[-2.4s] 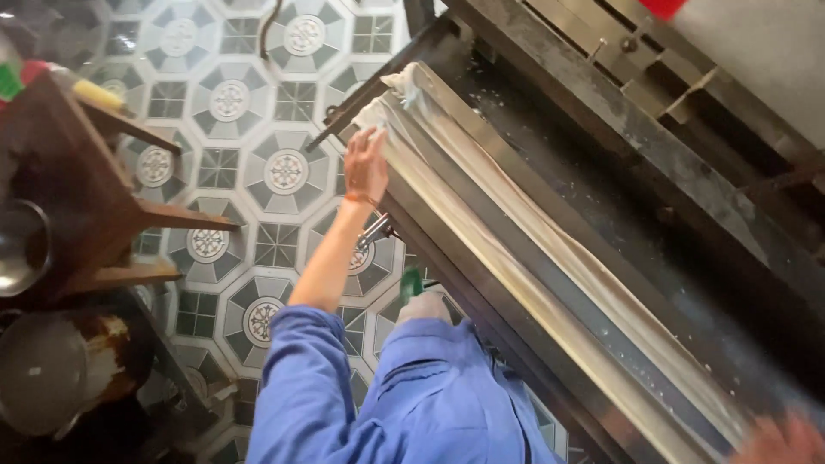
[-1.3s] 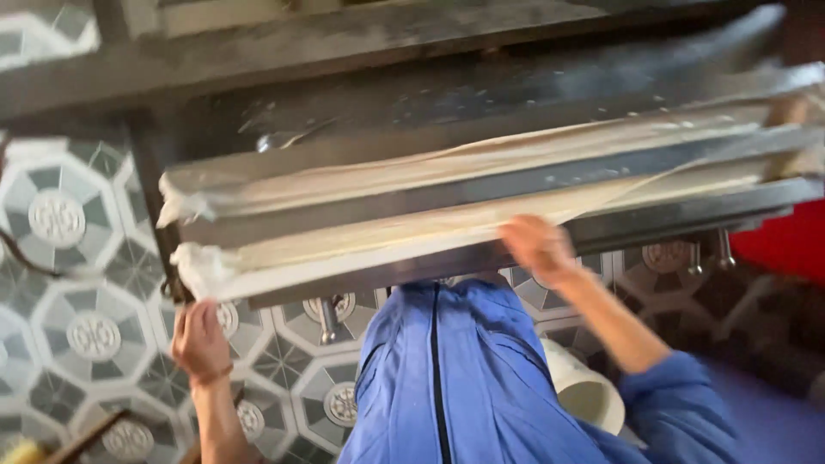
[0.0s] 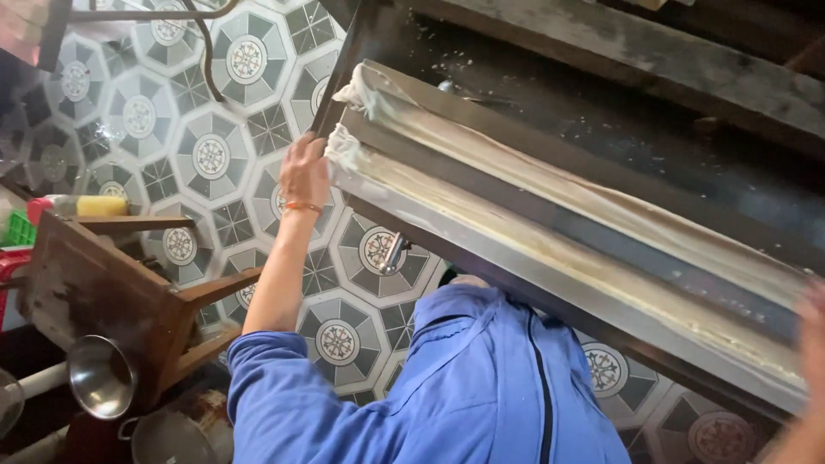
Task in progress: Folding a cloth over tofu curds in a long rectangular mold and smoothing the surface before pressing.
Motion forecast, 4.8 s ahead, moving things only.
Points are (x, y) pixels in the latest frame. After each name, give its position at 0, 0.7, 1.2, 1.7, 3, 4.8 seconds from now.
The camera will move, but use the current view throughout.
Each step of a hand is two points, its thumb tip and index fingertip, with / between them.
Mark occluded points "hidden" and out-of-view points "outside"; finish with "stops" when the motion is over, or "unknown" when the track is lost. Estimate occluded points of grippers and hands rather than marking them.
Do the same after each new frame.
white mold-lining cloth: (554, 264) (530, 235) (558, 256) (571, 269) (634, 301) (511, 216)
left hand: (323, 156)/(324, 144) (325, 157)/(321, 159) (417, 210)/(419, 213) (490, 260)/(508, 231) (645, 331)/(703, 332) (344, 152)/(357, 137)
right hand: (802, 304)/(804, 286) (442, 211)/(434, 226) (519, 243)/(523, 234) (527, 260)/(525, 261) (801, 387)/(776, 361) (578, 231)/(570, 202)

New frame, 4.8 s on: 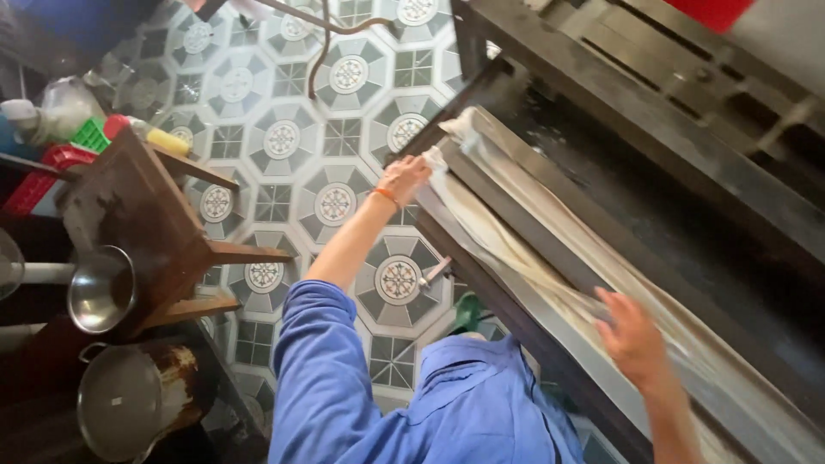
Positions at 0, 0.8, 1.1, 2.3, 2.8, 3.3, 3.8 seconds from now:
white mold-lining cloth: (548, 290) (538, 262) (550, 287) (525, 252) (528, 259) (548, 302) (588, 337)
left hand: (415, 180)/(431, 172) (445, 136)/(447, 138) (419, 142)/(433, 132) (443, 213)/(442, 198) (451, 206)/(451, 194) (423, 216)/(421, 194) (426, 190)/(427, 190)
right hand: (608, 327)/(608, 298) (592, 303)/(592, 299) (605, 304)/(603, 291) (468, 182)/(454, 180) (480, 187)/(475, 185) (459, 236)/(454, 227) (479, 255)/(490, 238)

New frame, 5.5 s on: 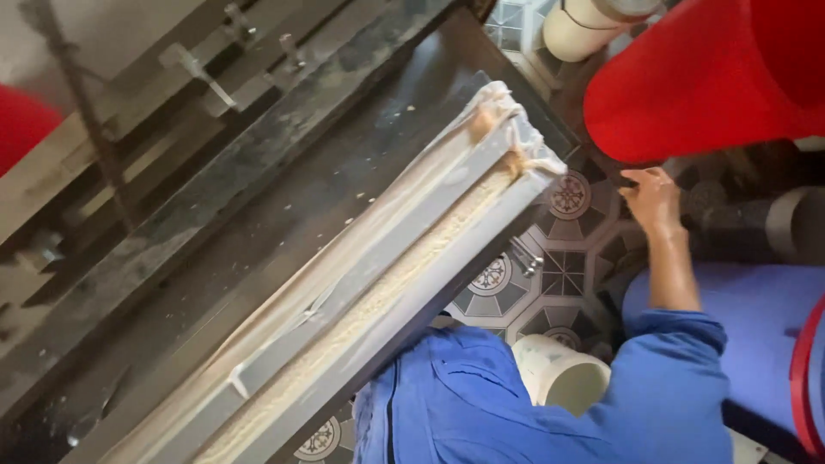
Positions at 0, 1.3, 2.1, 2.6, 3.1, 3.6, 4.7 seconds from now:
white mold-lining cloth: (374, 316) (413, 267) (359, 320) (295, 368) stops
right hand: (616, 181)/(617, 168) (552, 146)/(559, 150) (494, 218)/(495, 193) (204, 405)/(183, 407) outside (356, 190)/(345, 181) (293, 246)/(281, 245)

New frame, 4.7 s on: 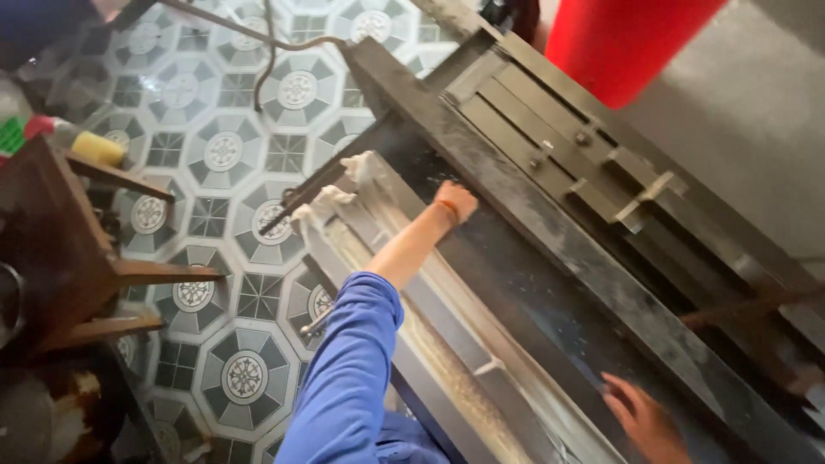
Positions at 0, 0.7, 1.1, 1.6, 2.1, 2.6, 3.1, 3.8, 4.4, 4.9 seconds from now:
white mold-lining cloth: (432, 354) (432, 354) (467, 397) (446, 372) (457, 382) (483, 427) stops
metal spoon: hidden (399, 285) (360, 270) (341, 241) (346, 245) (449, 374) outside outside outside outside
left hand: (469, 207)/(469, 213) (371, 259)/(382, 259) (314, 215)/(312, 201) (290, 203)/(298, 192) (319, 227)/(328, 214) (416, 345)/(428, 336) (449, 426)/(470, 397) outside outside outside
right hand: (608, 396)/(601, 375) (431, 290)/(427, 296) (370, 293)/(372, 280) (344, 257)/(345, 247) (357, 249)/(354, 241) (459, 390)/(454, 373) outside outside outside outside

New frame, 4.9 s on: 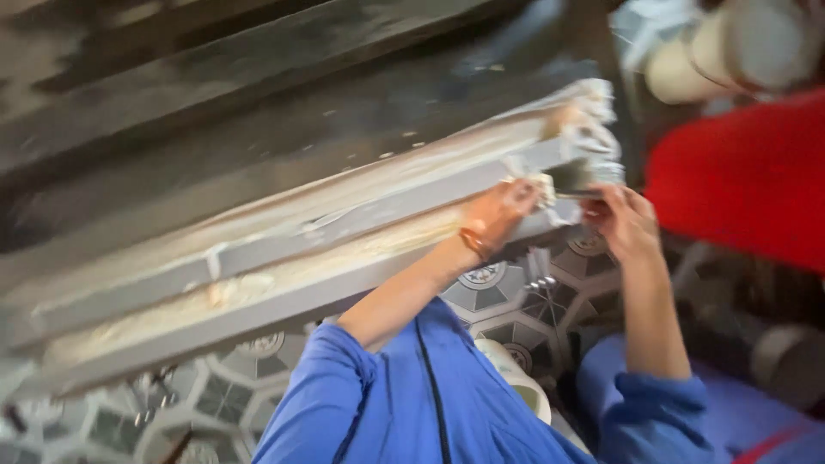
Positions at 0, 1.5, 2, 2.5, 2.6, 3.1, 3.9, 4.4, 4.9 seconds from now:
metal spoon: (574, 195) (529, 218) (544, 204) (501, 212) (475, 223) (370, 268) (584, 188) (558, 190) (450, 227)
left hand: (525, 203)/(543, 191) (285, 276)/(228, 236) (435, 245)/(440, 228) (461, 229)/(464, 215) (434, 237)/(437, 222) (338, 288)/(332, 266) (432, 268)/(430, 245) (418, 260)/(417, 239) (330, 272)/(323, 256)
right hand: (605, 186)/(596, 189) (570, 234)/(560, 229) (573, 200)/(555, 202) (534, 205)/(518, 207) (507, 213)/(492, 215) (392, 280)/(384, 277) (609, 190)/(592, 191) (585, 179)/(568, 182) (478, 222)/(465, 222)

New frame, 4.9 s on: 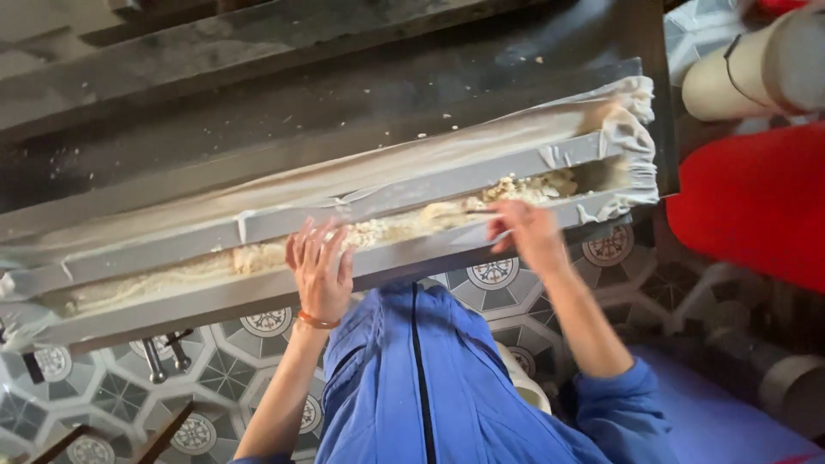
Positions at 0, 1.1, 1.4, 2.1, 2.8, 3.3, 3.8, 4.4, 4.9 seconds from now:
white mold-lining cloth: (348, 251) (348, 251) (348, 251) (348, 251) (318, 242) (343, 242) stops
metal spoon: (477, 213) (527, 201) (476, 212) (371, 205) (64, 319) (102, 296) (156, 288) (223, 276) (65, 315)
left hand: (354, 246)/(349, 230) (391, 248)/(385, 223) (371, 254)/(367, 231) (179, 305)/(153, 292) (37, 328)/(29, 324) (65, 318)/(55, 311) (99, 316)/(94, 300) (236, 301)/(221, 271) (39, 336)/(21, 322)
right hand: (506, 209)/(492, 209) (563, 195)/(544, 197) (507, 219)/(495, 216) (413, 204)/(404, 199) (91, 317)/(69, 317) (117, 293)/(115, 290) (172, 287)/(173, 281) (251, 284)/(244, 278) (104, 324)/(86, 321)

